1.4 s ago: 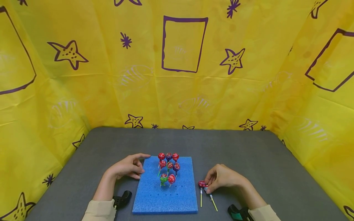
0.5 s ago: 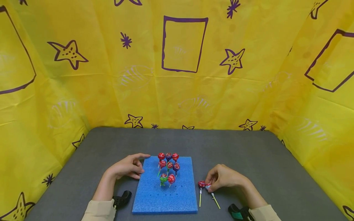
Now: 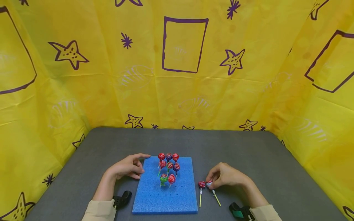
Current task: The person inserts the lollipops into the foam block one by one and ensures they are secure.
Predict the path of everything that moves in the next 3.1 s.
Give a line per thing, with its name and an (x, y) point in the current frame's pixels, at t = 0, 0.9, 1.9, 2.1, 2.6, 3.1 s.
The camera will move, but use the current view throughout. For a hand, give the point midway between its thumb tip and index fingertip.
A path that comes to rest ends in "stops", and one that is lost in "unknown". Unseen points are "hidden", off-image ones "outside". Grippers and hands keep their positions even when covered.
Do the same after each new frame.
pink and light blue wrapped lollipop: (210, 185) (210, 179) (204, 171) (203, 170) (200, 168) (196, 167)
right hand: (207, 188) (206, 180) (201, 172) (200, 172) (198, 170) (194, 168)

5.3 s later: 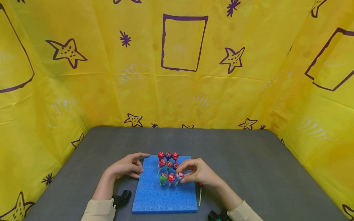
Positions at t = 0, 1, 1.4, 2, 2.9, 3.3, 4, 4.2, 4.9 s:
right hand: (177, 179) (176, 179) (176, 180) (177, 179) (193, 174) (198, 177) (200, 183) (200, 184) (200, 187)

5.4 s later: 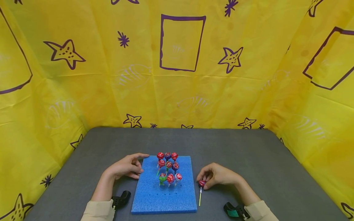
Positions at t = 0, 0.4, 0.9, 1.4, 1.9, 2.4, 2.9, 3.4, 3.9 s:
dark pink wrapped lollipop: (201, 185) (201, 184) (201, 181) (200, 175) (197, 171) (192, 170) (188, 172) stops
right hand: (198, 187) (199, 186) (198, 183) (197, 176) (194, 172) (189, 171) (185, 173) stops

